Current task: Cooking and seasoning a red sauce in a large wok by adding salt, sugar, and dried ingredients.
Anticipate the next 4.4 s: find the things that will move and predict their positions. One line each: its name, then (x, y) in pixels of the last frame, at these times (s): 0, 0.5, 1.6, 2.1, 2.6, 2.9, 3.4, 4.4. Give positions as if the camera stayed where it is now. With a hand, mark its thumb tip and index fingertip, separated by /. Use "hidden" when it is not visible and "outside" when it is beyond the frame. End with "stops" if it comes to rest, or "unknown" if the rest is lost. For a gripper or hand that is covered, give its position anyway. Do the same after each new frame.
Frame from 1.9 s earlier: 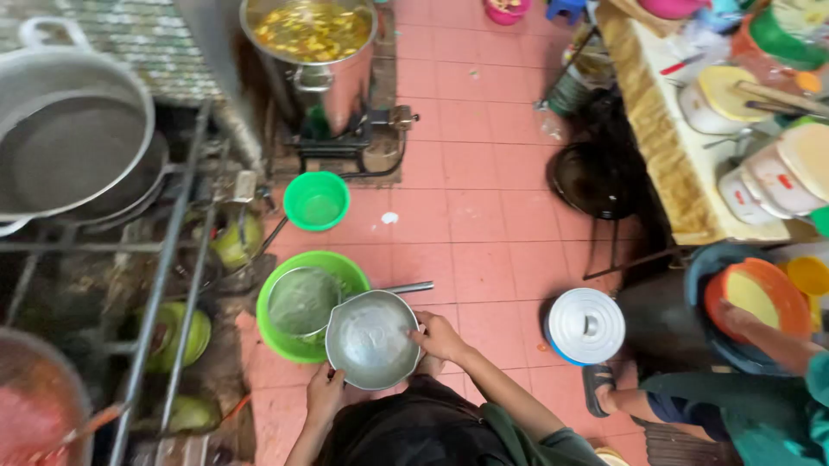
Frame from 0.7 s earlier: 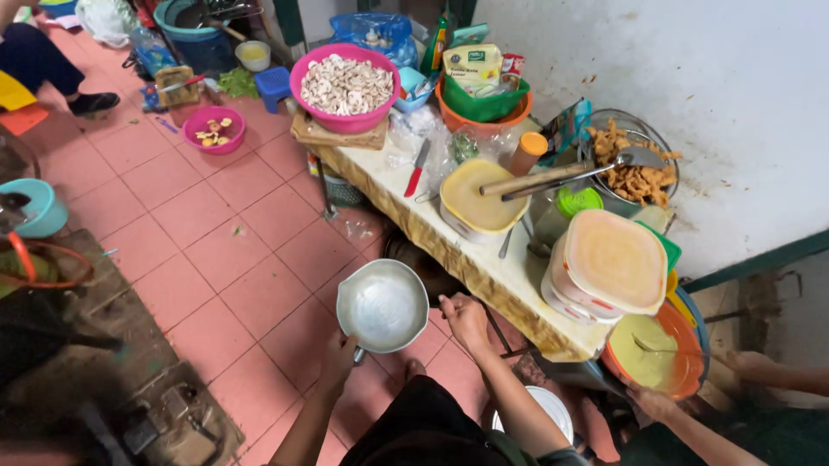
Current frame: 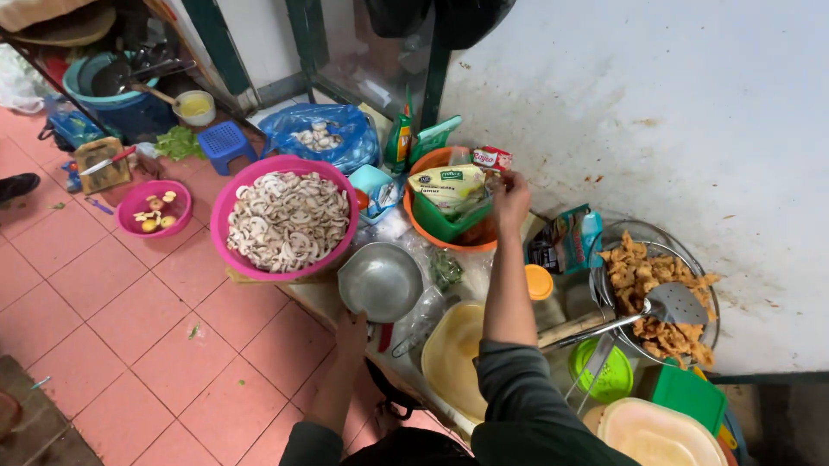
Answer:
small metal saucepan: (380, 282) (382, 278) (398, 278) (398, 278) hidden hidden hidden hidden
clear plastic bag of sugar: hidden (453, 165) (473, 149) (340, 293) outside outside outside hidden
left hand: (363, 310)/(353, 309) (363, 304)/(350, 307) (354, 400)/(335, 383) (284, 421)/(240, 408) outside outside outside unknown
right hand: (496, 176)/(499, 172) (491, 181)/(487, 178) (502, 129)/(493, 127) (390, 244)/(377, 254) outside outside unknown

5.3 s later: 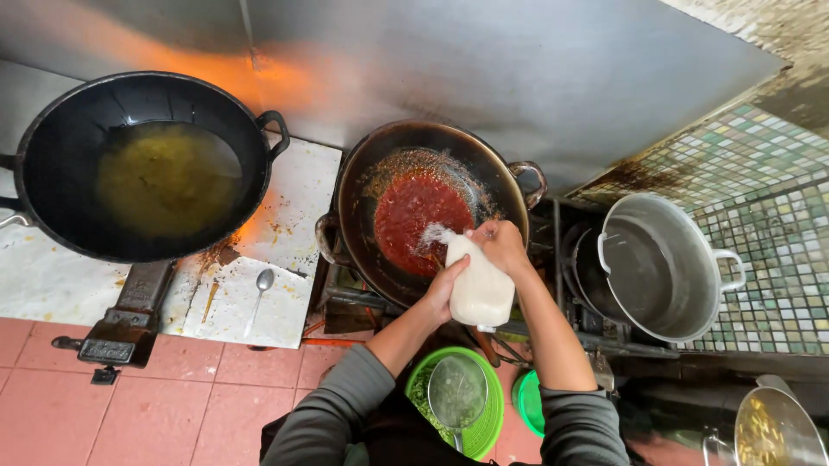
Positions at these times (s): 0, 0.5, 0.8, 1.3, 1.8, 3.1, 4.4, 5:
clear plastic bag of sugar: (479, 282) (478, 285) (485, 291) (511, 411) outside outside outside outside
left hand: (465, 256)/(483, 264) (467, 257)/(479, 263) (488, 270)/(493, 273) (519, 422)/(544, 398) outside outside outside outside
right hand: (468, 230)/(476, 239) (472, 230)/(476, 239) (509, 246)/(508, 252) (563, 420)/(555, 420) outside unknown

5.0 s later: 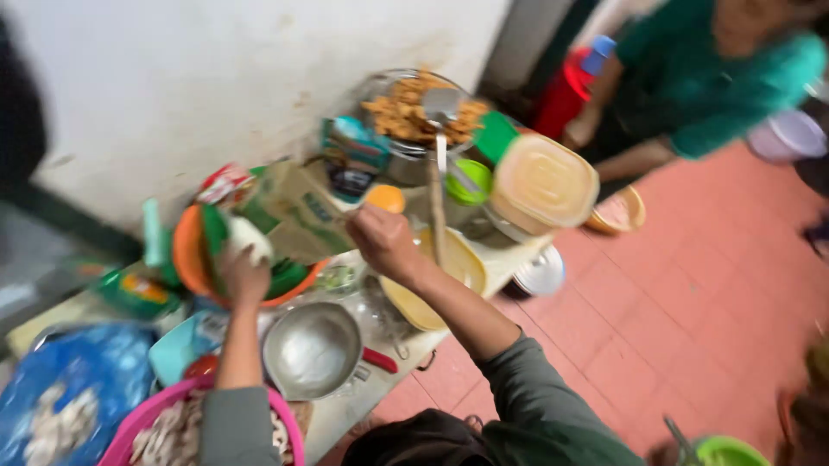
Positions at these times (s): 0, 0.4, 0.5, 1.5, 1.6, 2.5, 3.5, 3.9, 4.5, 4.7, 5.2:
clear plastic bag of sugar: (249, 239) hidden hidden hidden hidden hidden hidden hidden (99, 289) stops
yellow-green seasoning pouch: (298, 214) (752, 436) outside outside outside outside outside outside outside outside outside
right hand: (349, 227)/(356, 227) (757, 421)/(764, 413) (807, 459)/(815, 451) outside outside outside outside outside outside outside (56, 279)/(83, 273)

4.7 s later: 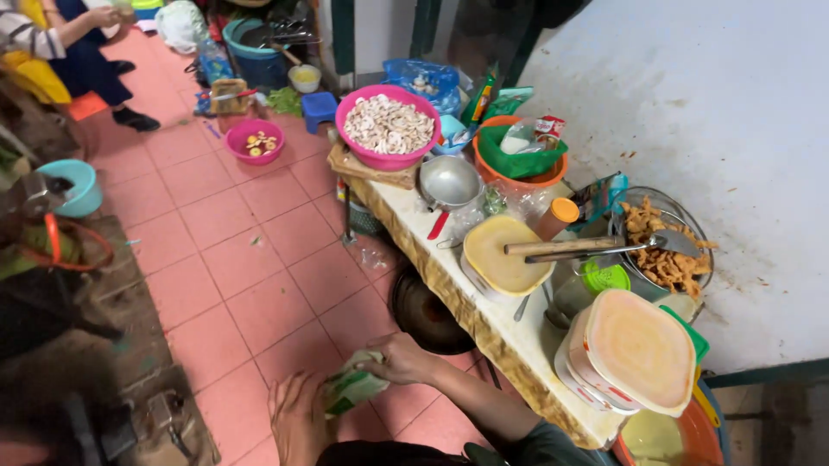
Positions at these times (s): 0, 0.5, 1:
yellow-green seasoning pouch: (352, 383) (530, 97) (519, 138)
left hand: (314, 391)/(314, 375) (333, 252)/(329, 235) (302, 268)/(299, 263)
right hand: (362, 363)/(367, 352) (538, 107)/(536, 118) (430, 157)/(431, 162)

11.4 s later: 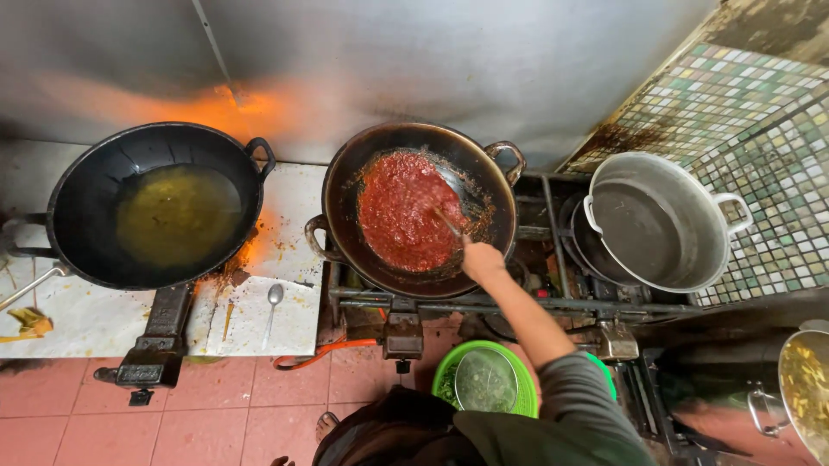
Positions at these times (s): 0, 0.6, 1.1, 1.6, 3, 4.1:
long-handled metal ladle: (449, 224) (473, 257) (441, 185) (448, 189) (441, 165) hidden
right hand: (470, 258)/(468, 240) (495, 277)/(491, 265) (483, 248)/(475, 226) (501, 252)/(488, 225) (485, 241)/(478, 217) outside

